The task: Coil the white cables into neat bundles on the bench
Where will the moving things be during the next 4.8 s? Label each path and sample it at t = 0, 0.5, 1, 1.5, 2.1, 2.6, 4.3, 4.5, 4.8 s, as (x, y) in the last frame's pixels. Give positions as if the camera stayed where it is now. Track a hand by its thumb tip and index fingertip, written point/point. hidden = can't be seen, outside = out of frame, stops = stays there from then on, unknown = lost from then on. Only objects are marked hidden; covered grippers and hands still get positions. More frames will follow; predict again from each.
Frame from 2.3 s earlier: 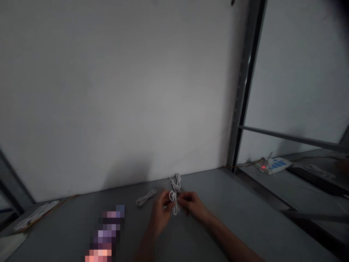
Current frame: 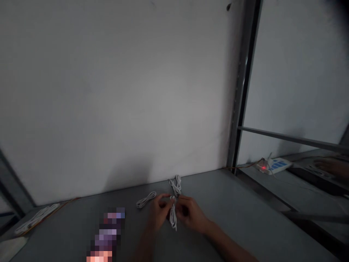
white cable: (173, 213) (178, 203) (173, 201) (177, 204) (177, 202) (174, 208) (172, 203) (173, 205) (173, 206)
left hand: (174, 198)/(172, 197) (177, 199)/(179, 199) (177, 208)/(174, 197) (174, 198)/(177, 197) (179, 200)/(178, 199) (174, 206)/(178, 201) (174, 200)/(173, 196) (176, 202)/(174, 196) (176, 205)/(173, 195)
right hand: (178, 211)/(178, 216) (180, 201)/(183, 206) (178, 205)/(180, 211) (178, 202)/(179, 207) (178, 198)/(179, 201) (177, 205)/(180, 208) (177, 205)/(176, 208) (178, 209)/(175, 208) (179, 211)/(174, 207)

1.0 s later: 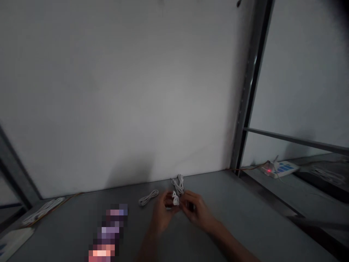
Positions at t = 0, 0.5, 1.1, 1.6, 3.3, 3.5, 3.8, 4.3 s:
white cable: (176, 199) (180, 203) (180, 201) (176, 207) (175, 202) (175, 203) stops
left hand: (180, 207)/(177, 196) (177, 196)/(180, 195) (182, 199)/(181, 198) (176, 205)/(181, 200) (177, 199)/(176, 195) (178, 201)/(176, 195) (179, 204)/(176, 194) unknown
right hand: (181, 203)/(182, 210) (180, 201)/(181, 206) (181, 197)/(181, 200) (180, 204)/(183, 207) (180, 204)/(178, 206) stops

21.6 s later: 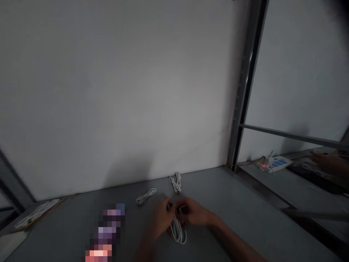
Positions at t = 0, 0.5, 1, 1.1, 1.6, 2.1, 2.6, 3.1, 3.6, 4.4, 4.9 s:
white cable: (178, 226) (178, 224) (178, 222) (175, 218) (174, 212) (179, 211) (173, 203) (166, 195) (176, 196) (177, 194) (178, 193)
right hand: (179, 220)/(174, 217) (174, 214)/(177, 208) (171, 205)/(177, 216) (170, 204)/(174, 219) (175, 224)/(168, 221) (177, 214)/(181, 215) (182, 201)/(183, 200) (183, 208)/(175, 203) (179, 194)/(180, 201) (174, 202)/(175, 205) (175, 199)/(176, 204)

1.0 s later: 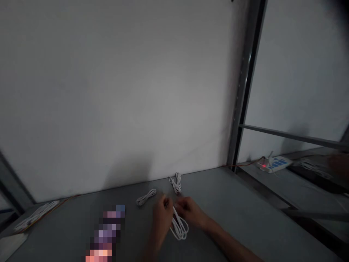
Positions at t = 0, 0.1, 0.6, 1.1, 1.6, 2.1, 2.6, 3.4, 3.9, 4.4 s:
white cable: (178, 223) (175, 219) (174, 213) (180, 212) (173, 204) (166, 196) (176, 197) (177, 195) (178, 194) (179, 194)
left hand: (170, 197)/(170, 205) (167, 198)/(166, 205) (165, 201)/(166, 204) (180, 203)/(181, 212) unknown
right hand: (171, 206)/(178, 217) (171, 204)/(175, 220) (175, 225)/(168, 222) (177, 215)/(181, 216) (183, 202)/(183, 201) (183, 209)/(175, 204) (179, 194)/(181, 202) (174, 203)/(175, 206) (175, 200)/(176, 205) (175, 200)/(178, 207)

